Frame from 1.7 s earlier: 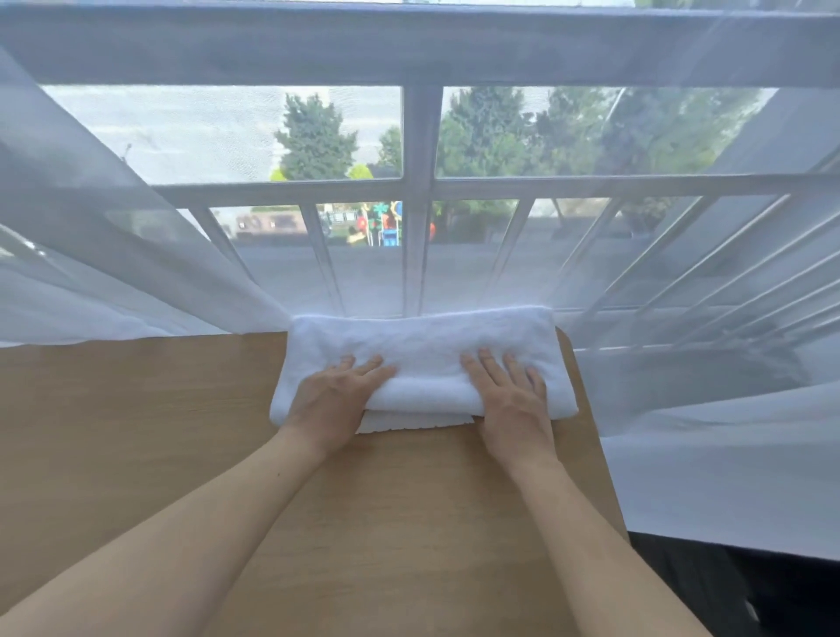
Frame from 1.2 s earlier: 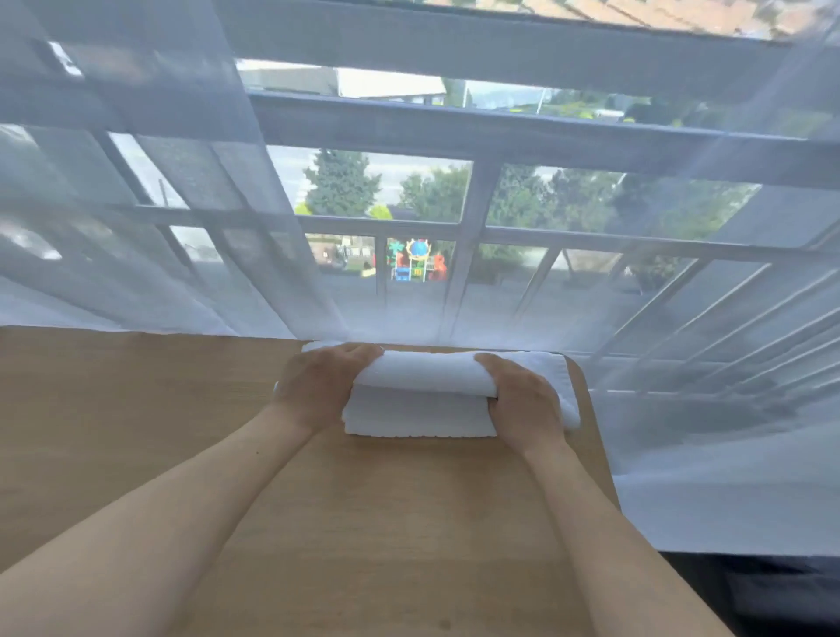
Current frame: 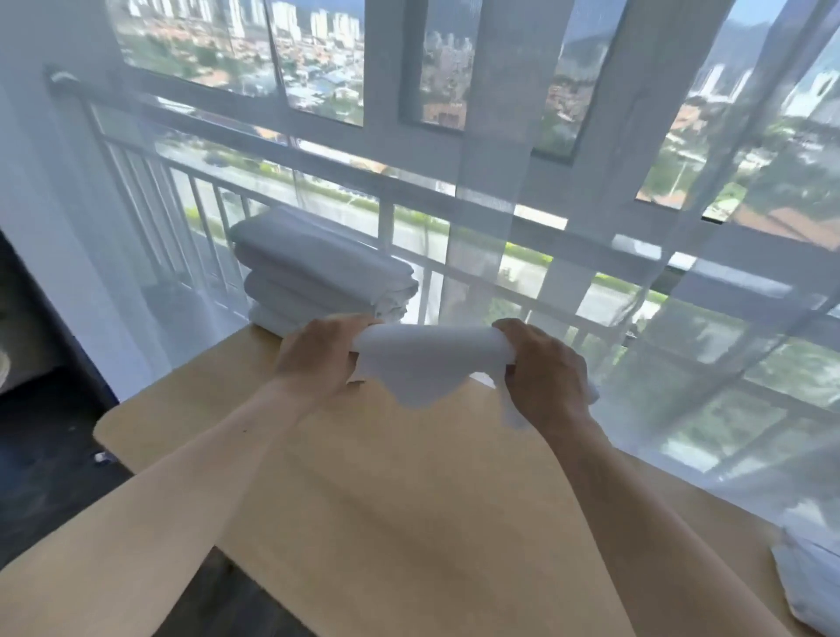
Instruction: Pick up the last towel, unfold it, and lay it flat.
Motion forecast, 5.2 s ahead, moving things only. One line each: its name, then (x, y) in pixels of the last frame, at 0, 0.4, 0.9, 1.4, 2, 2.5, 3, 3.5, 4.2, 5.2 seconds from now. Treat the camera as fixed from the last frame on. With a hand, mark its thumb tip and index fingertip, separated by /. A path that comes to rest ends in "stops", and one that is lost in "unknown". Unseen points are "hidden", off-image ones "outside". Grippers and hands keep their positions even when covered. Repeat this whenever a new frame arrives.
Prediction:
smooth white folded towel: (433, 355) (386, 230) (336, 190) (323, 233) (325, 246) (327, 245) (333, 245) (333, 247) (333, 259) (346, 268)
left hand: (360, 348)/(385, 327) (315, 206)/(343, 186) (282, 162)/(304, 156) (255, 225)/(271, 208) (249, 225)/(263, 215) (245, 194)/(262, 214) (274, 190)/(277, 198) (281, 196)/(277, 198) (268, 201)/(262, 202) (299, 219)/(308, 215)
right hand: (517, 367)/(496, 331) (455, 239)/(442, 212) (385, 199)/(377, 179) (369, 264)/(370, 235) (389, 283)/(387, 249) (395, 263)/(392, 258) (395, 247)/(402, 235) (388, 240)/(401, 232) (398, 249)/(409, 269) (370, 242)/(396, 249)

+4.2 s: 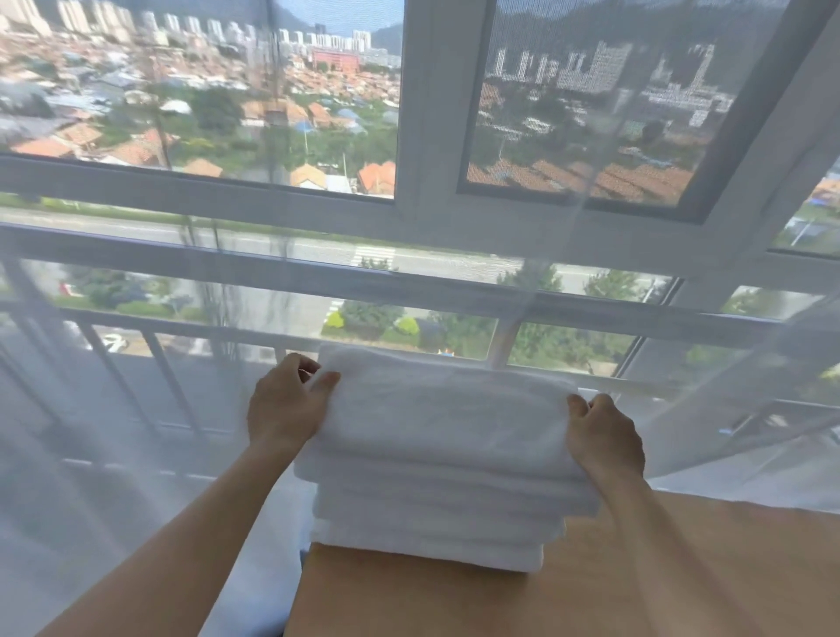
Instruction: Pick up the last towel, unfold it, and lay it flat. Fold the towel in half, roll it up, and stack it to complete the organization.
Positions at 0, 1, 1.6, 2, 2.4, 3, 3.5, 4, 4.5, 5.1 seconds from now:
left hand: (330, 369)/(316, 373) (392, 383)/(379, 360) (426, 380)/(424, 357) (391, 385)/(378, 364) (392, 395)/(385, 369) (529, 472)/(509, 430) outside outside outside outside
right hand: (579, 396)/(589, 413) (525, 393)/(543, 382) (492, 387)/(500, 369) (531, 393)/(539, 378) (496, 404)/(499, 386) (603, 449)/(606, 424) outside outside outside outside

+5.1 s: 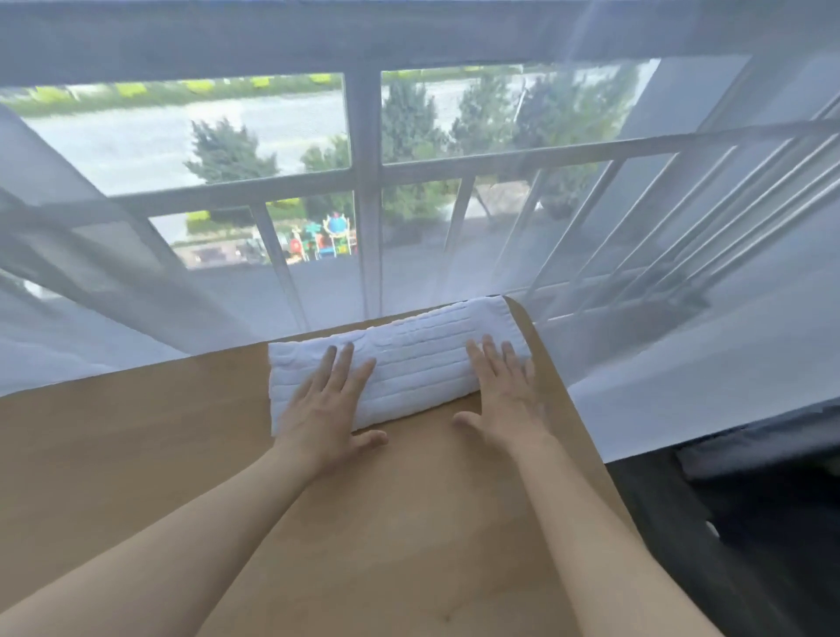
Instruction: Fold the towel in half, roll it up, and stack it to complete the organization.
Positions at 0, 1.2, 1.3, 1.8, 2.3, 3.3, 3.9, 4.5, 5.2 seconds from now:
white grid-textured folded towel: (404, 365) (299, 390) (249, 394) outside hidden hidden outside hidden hidden
left hand: (389, 431)/(368, 352) (217, 437)/(235, 384) (141, 466)/(160, 398) outside unknown
right hand: (452, 406)/(474, 334) (391, 390)/(358, 355) (339, 390)/(301, 359) outside unknown

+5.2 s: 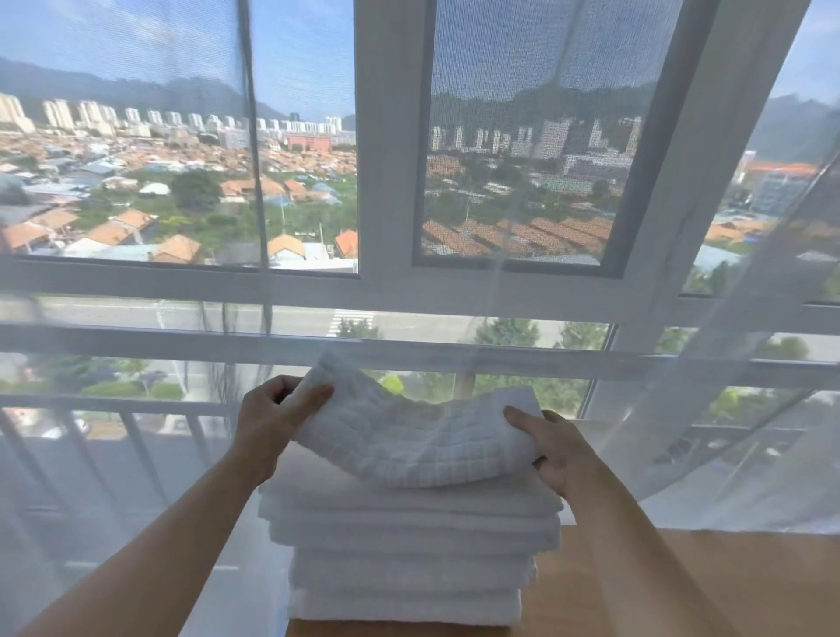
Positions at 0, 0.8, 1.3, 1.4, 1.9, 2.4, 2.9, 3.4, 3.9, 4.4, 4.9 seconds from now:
white grid-textured folded towel: (417, 440) (412, 426) (410, 451) (411, 450) (412, 447) (416, 445) (412, 460) (413, 465) (415, 464) (437, 472) (437, 472)
left hand: (331, 387)/(316, 397) (312, 391)/(294, 407) (325, 416)/(305, 419) (322, 413)/(296, 411) (315, 409)/(306, 393) (319, 398)/(309, 380) (324, 426)/(314, 438) (319, 423)/(310, 441) (398, 431)/(397, 407) (413, 430)/(399, 416) (387, 438)/(377, 427)
right hand: (500, 412)/(510, 417) (512, 414)/(526, 418) (502, 437)/(521, 407) (513, 437)/(535, 403) (514, 417)/(521, 391) (536, 416)/(531, 402) (522, 427)/(543, 445) (532, 434)/(536, 454) (444, 444)/(441, 419) (501, 436)/(494, 422) (502, 443)/(496, 431)

